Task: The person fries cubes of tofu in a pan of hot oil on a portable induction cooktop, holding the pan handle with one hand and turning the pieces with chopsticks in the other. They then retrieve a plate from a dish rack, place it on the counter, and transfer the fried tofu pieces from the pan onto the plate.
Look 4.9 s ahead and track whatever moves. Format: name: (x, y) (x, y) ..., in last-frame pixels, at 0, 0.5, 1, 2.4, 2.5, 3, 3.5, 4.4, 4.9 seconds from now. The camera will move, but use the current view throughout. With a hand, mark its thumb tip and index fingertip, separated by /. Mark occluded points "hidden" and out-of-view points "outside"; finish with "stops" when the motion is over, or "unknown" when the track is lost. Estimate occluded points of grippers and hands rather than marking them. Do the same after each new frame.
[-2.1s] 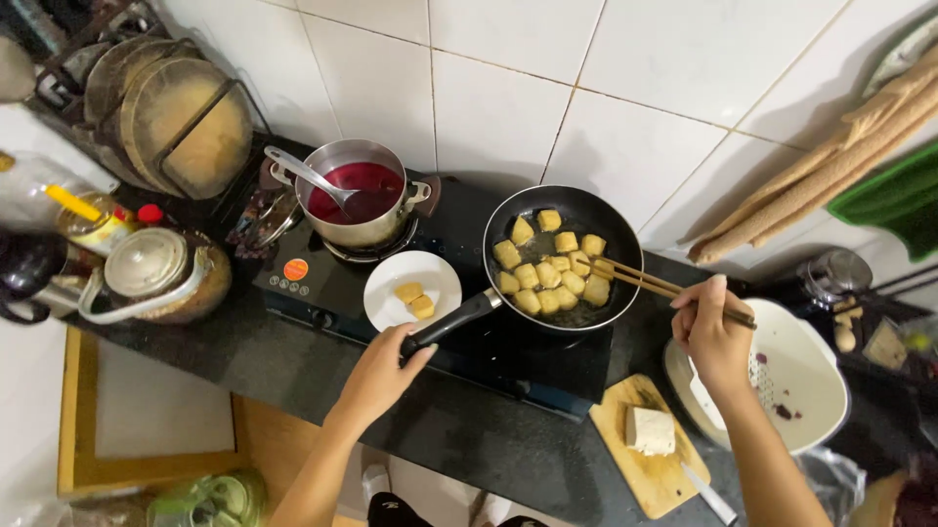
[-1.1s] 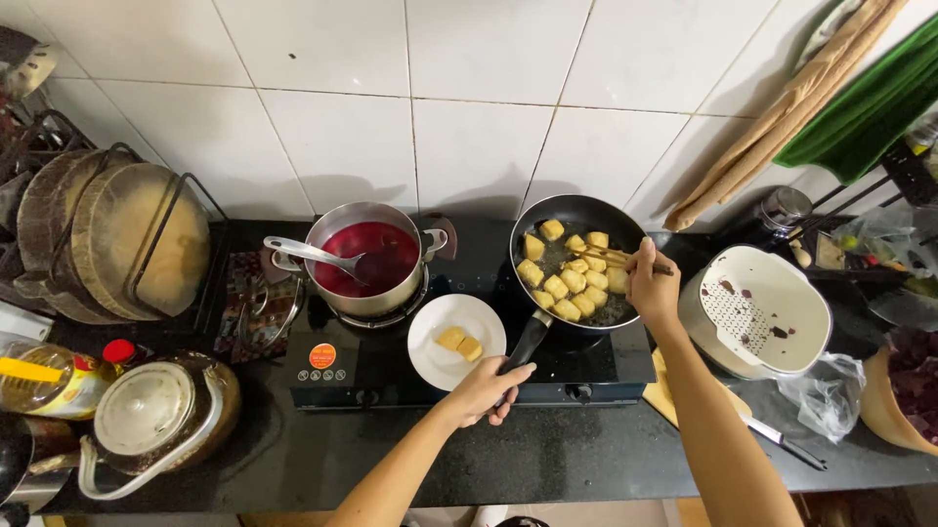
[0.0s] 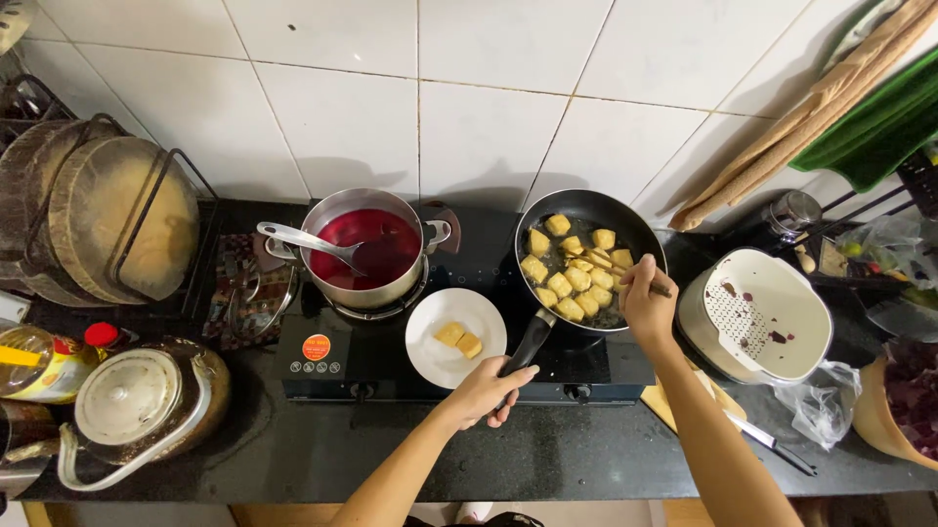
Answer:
wooden chopsticks: (623, 274) (605, 292) (640, 293) (600, 260) (591, 258) (631, 286) (647, 334) (452, 323) (484, 319)
black frying pan: (591, 262) (590, 261) (590, 262) (589, 261) (588, 261) (584, 263) (589, 261) (562, 253) (578, 250)
fried tofu cube: hidden hidden hidden hidden hidden (553, 287) (557, 285) (428, 316) (436, 317)
left hand: (534, 369)/(518, 384) (534, 371)/(518, 387) (532, 371)/(519, 385) (532, 371)/(519, 385) (532, 371)/(518, 385) (530, 373)/(519, 385) (522, 374)/(514, 373) (493, 392)/(501, 372) (502, 387)/(507, 371)
right hand: (645, 258)/(624, 284) (600, 339)/(607, 326) (658, 291)/(645, 314) (612, 251)/(598, 276) (592, 247)/(583, 268) (676, 276)/(640, 302) (706, 343)/(662, 358) (450, 289)/(461, 322) (498, 294)/(497, 315)

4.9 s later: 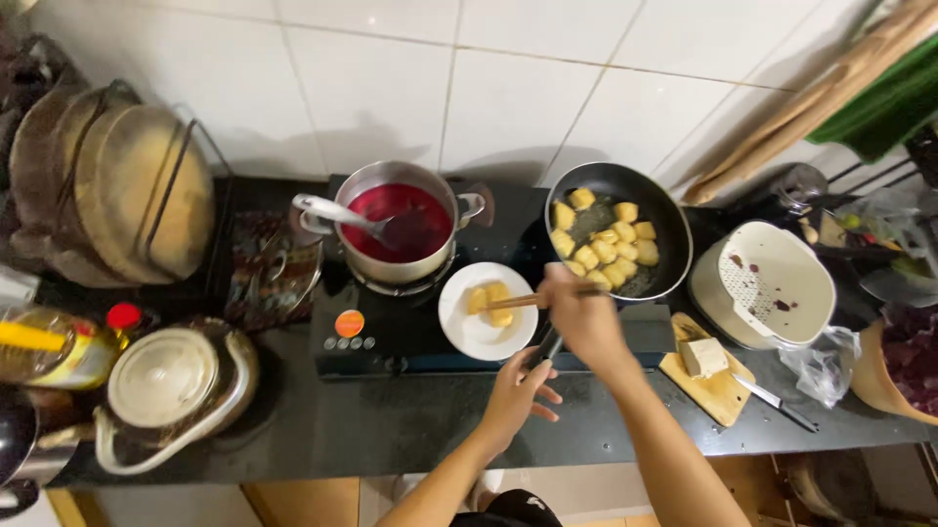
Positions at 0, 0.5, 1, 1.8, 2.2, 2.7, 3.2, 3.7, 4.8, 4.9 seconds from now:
wooden chopsticks: (539, 299) (652, 217) (668, 239) (735, 323) (704, 282) (623, 267) (638, 262) (706, 252) (639, 225) (638, 223)
fried tofu cube: (582, 198) (582, 198) (592, 230) (649, 262) hidden hidden hidden hidden hidden hidden
fried tofu cube: hidden hidden hidden hidden hidden (600, 232) (601, 203) stops
left hand: (548, 365)/(548, 351) (568, 351)/(560, 349) (572, 350)/(559, 349) (573, 357)/(564, 351) stops
right hand: (555, 274)/(551, 294) (660, 203)/(647, 224) (699, 217)/(670, 246) (812, 341)/(783, 351) (739, 281)/(714, 300) (619, 297)/(624, 290) (633, 273)/(628, 272) (742, 238)/(711, 264) (644, 210)/(634, 234) (641, 205)/(630, 232)

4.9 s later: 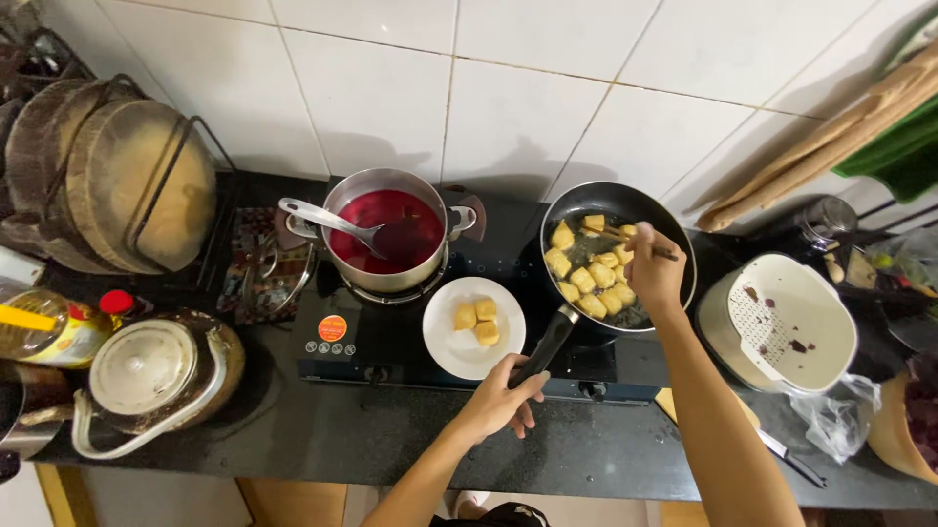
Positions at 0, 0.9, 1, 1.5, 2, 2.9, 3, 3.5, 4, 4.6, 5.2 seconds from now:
wooden chopsticks: (633, 243) (684, 321) (684, 326) (671, 325) (748, 359) (652, 254) (649, 242) (651, 271) (653, 283) (707, 360) (726, 327)
fried tofu cube: hidden hidden hidden hidden hidden (595, 252) (594, 249) (589, 246) (586, 240) (575, 235) (575, 235)
left hand: (544, 376)/(537, 369) (542, 376)/(536, 371) (541, 375)/(535, 370) (540, 375)/(534, 370) (545, 377)/(539, 373) (545, 379)/(538, 372) (544, 379)/(538, 373) (544, 376)/(537, 371) (541, 373)/(536, 368) (535, 375)/(517, 369) (523, 381)/(511, 373)
right hand: (637, 224)/(624, 251) (731, 324)/(691, 341) (721, 332)/(686, 347) (703, 319)/(668, 336) (838, 394)/(775, 395) (668, 226)/(654, 262) (665, 214)/(648, 250) (668, 252)/(649, 281) (677, 274)/(652, 297) (733, 359)/(704, 376) (747, 318)/(724, 340)

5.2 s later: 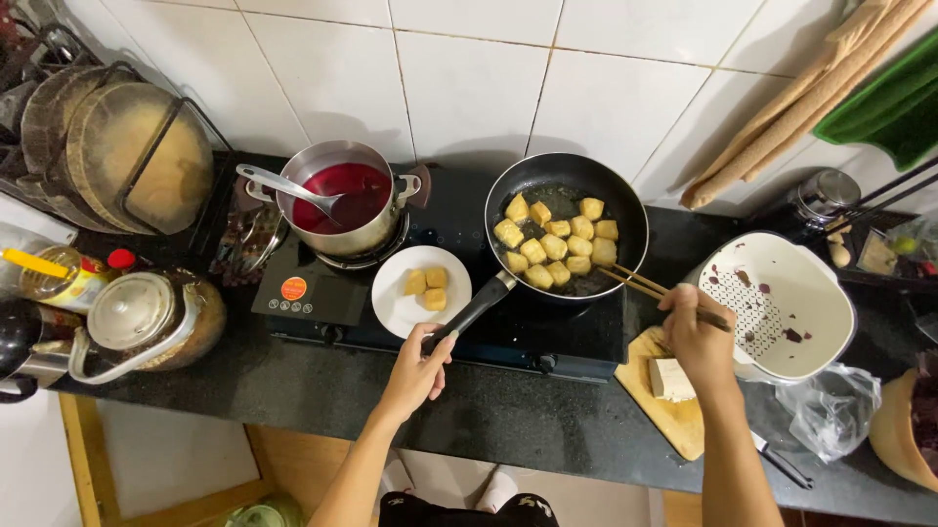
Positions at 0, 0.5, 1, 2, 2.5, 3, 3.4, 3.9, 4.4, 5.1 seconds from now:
wooden chopsticks: (663, 294) (680, 337) (677, 349) (689, 342) (684, 338) (667, 328) (587, 246) (618, 246) (561, 290) (406, 332)
fried tofu cube: hidden hidden hidden hidden hidden hidden (530, 238) (530, 238) (504, 253) (403, 285)
left hand: (451, 338)/(447, 333) (482, 405)/(481, 413) (561, 371)/(550, 388) (550, 360)/(544, 377) (554, 364)/(545, 385) (408, 338)/(427, 350) (452, 340)/(459, 341) (455, 342)/(461, 338) (450, 341)/(461, 341) (449, 364)/(462, 340)
right hand: (683, 285)/(663, 309) (722, 340)/(679, 353) (720, 369)/(677, 370) (733, 348)/(685, 356) (725, 343)/(681, 355) (709, 334)/(670, 348) (599, 241)/(587, 262) (674, 235)/(631, 256) (617, 291)/(576, 314) (406, 347)/(404, 344)

